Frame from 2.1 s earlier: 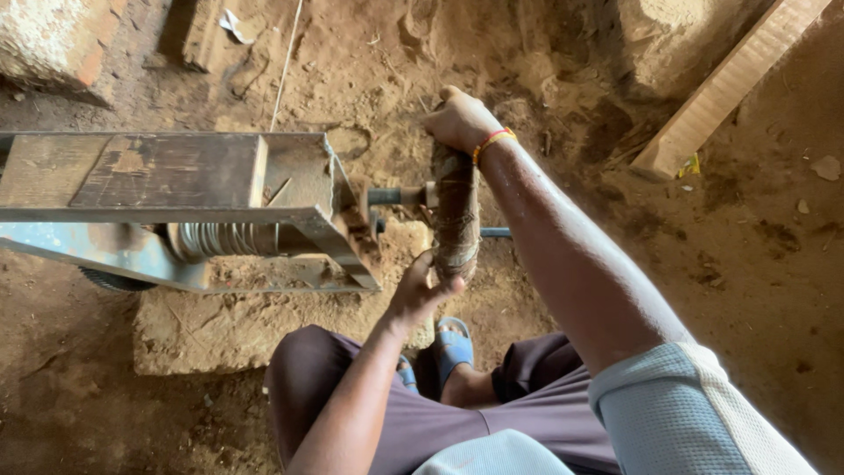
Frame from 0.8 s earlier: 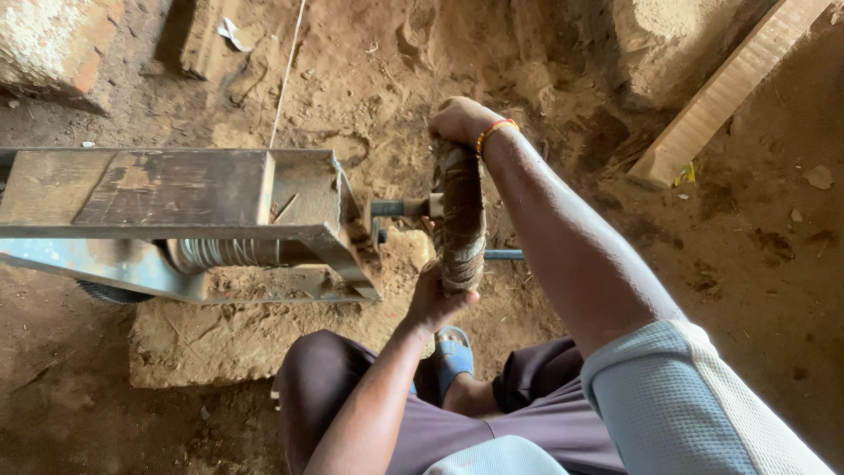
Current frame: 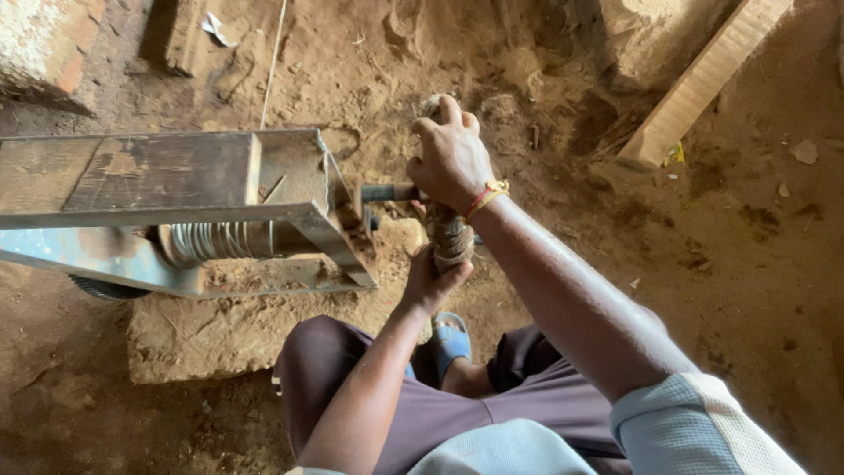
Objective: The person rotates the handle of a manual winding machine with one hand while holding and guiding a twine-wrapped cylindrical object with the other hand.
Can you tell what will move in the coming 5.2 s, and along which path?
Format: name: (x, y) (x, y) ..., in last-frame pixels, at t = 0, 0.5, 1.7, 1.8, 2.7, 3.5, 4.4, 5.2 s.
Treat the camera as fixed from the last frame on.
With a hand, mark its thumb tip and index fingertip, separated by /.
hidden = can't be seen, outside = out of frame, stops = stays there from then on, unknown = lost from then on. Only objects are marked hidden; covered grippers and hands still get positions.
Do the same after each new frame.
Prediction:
left hand: (469, 266)/(464, 247) (468, 257)/(464, 242) (473, 288)/(450, 236) (474, 287)/(447, 236) (445, 282)/(452, 229) (454, 267)/(465, 249) (453, 268)/(469, 230) (455, 267)/(459, 245)
right hand: (418, 163)/(413, 128) (421, 151)/(405, 133) (419, 135)/(403, 125) (420, 135)/(404, 124) (415, 126)/(402, 120) (421, 123)/(406, 118) (423, 124)/(407, 119) (419, 168)/(416, 125)

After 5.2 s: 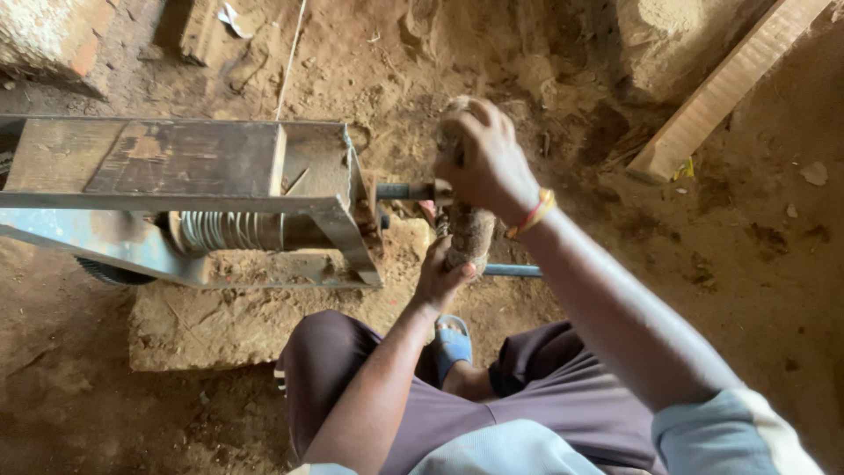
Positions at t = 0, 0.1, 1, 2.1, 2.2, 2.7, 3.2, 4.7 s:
left hand: (470, 268)/(474, 248) (471, 268)/(474, 247) (468, 249)/(473, 237) (458, 268)/(457, 227) (459, 266)/(459, 230) (460, 258)/(459, 221) (458, 248)/(448, 222) (482, 257)/(478, 244)
right hand: (441, 167)/(442, 124) (438, 179)/(438, 135) (443, 157)/(438, 127) (444, 138)/(433, 123) (444, 138)/(434, 123) (444, 128)/(435, 117) (440, 118)/(431, 113) (437, 110)/(439, 114)

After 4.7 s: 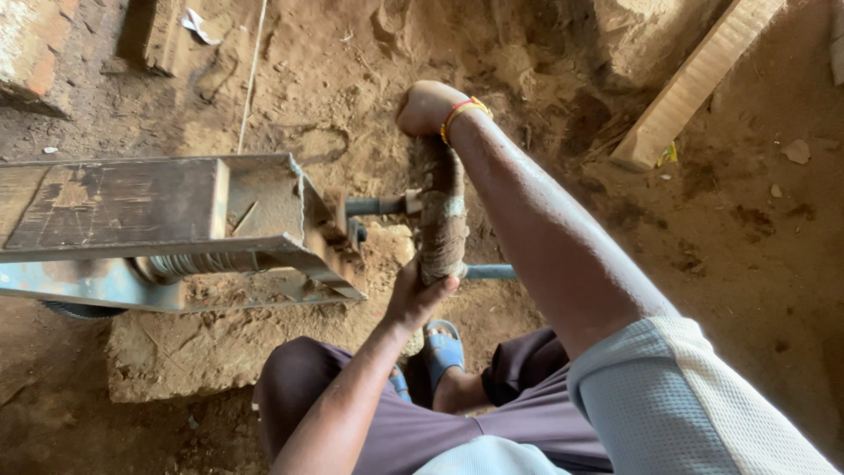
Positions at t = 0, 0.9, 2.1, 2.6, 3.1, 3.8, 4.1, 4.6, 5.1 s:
twine-wrapped handwheel with crank handle: (442, 198) (441, 199) (429, 213) (433, 210) (435, 210) (438, 210) (441, 208) stops
left hand: (456, 281)/(455, 262) (451, 291)/(456, 263) (445, 272)/(448, 257) (442, 284)/(441, 252) (456, 305)/(421, 243) (463, 307)/(439, 252) (463, 303)/(435, 249) (431, 307)/(436, 242) (438, 289)/(448, 278)
right hand: (404, 121)/(408, 124) (405, 108)/(409, 104) (411, 173)/(402, 132) (412, 160)/(401, 129) (413, 158)/(400, 130) (417, 148)/(404, 123) (415, 141)/(406, 117) (412, 140)/(406, 118) (412, 126)/(405, 117)

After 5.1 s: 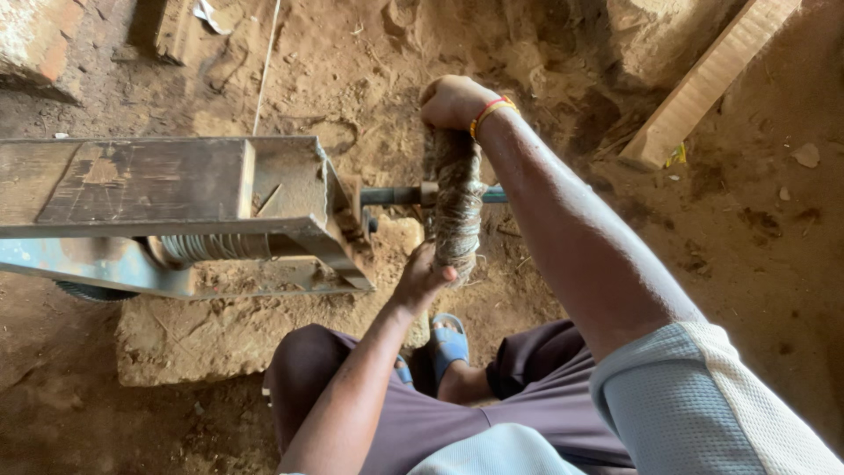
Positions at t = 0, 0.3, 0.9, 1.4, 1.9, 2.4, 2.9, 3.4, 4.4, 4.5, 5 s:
twine-wrapped handwheel with crank handle: (456, 191) (455, 190) (451, 191) (449, 196) (442, 202) (440, 193) (427, 190) (431, 189) (445, 193) stops
left hand: (452, 273)/(460, 264) (451, 267)/(460, 262) (447, 277)/(460, 248) (444, 277)/(457, 260) (438, 262)/(456, 253) (444, 287)/(449, 240) (442, 277)/(426, 247) (441, 286)/(428, 249) (450, 288)/(444, 276) (449, 285)/(441, 279) (448, 277)/(448, 277)
right hand: (428, 116)/(420, 108) (428, 120)/(422, 117) (422, 101)/(425, 95) (486, 155)/(513, 171) (475, 137)/(493, 146) (477, 121)/(499, 135) (463, 115)/(484, 121) (481, 109)/(496, 122) (478, 108)/(495, 116) (478, 106)/(497, 113) (477, 98)/(496, 113)

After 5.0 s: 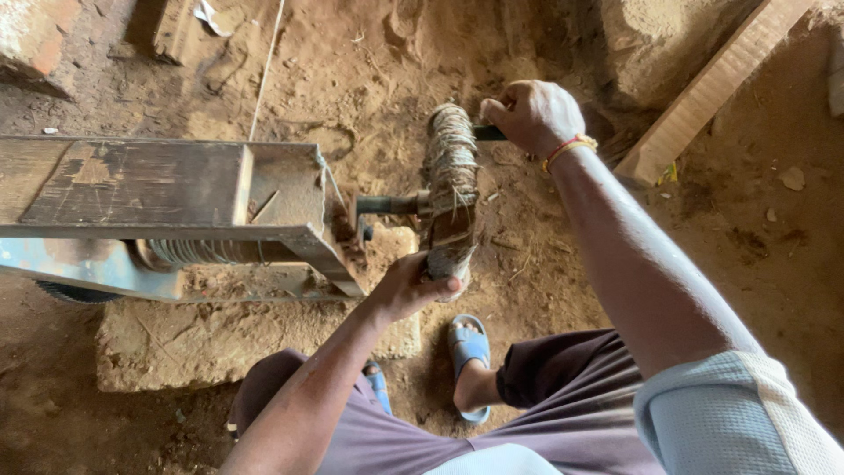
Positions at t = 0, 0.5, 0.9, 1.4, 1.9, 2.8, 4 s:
left hand: (452, 286)/(450, 285) (454, 296)/(458, 266) (462, 300)/(460, 265) (459, 294)/(458, 258) (463, 289)/(455, 247) (476, 288)/(465, 260) (480, 257)/(469, 253)
right hand: (486, 103)/(504, 119) (485, 99)/(502, 111) (481, 97)/(496, 104) (480, 95)/(494, 105) (477, 95)/(496, 104) (481, 89)/(495, 98) (473, 130)/(486, 132)

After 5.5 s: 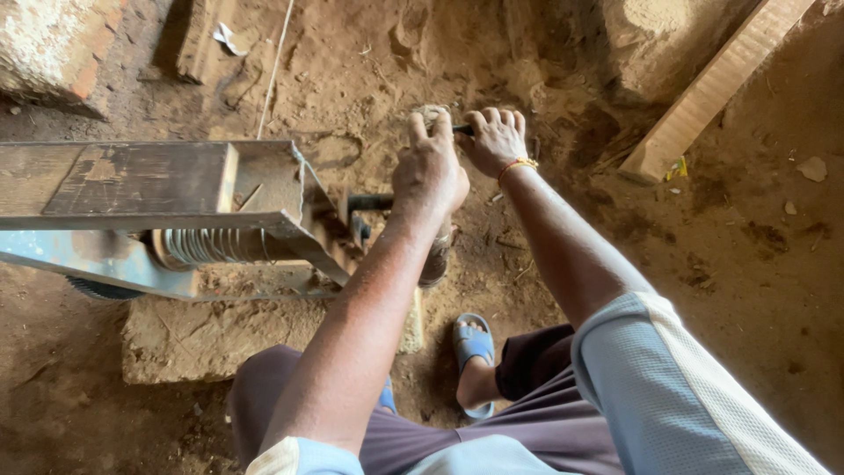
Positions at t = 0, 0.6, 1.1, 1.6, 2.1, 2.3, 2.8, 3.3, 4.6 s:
left hand: (445, 167)/(436, 113) (450, 163)/(438, 112) (453, 157)/(440, 111) (452, 154)/(438, 113) (454, 144)/(440, 114) (453, 144)/(439, 115) (457, 135)/(444, 114) (456, 135)/(447, 116) (457, 122)/(450, 116)
right hand: (457, 137)/(467, 117) (462, 148)/(469, 118) (467, 148)/(472, 119) (461, 156)/(471, 123) (467, 158)/(468, 127) (466, 159)/(467, 132) (465, 161)/(468, 132) (472, 161)/(473, 136) (463, 162)/(471, 156)

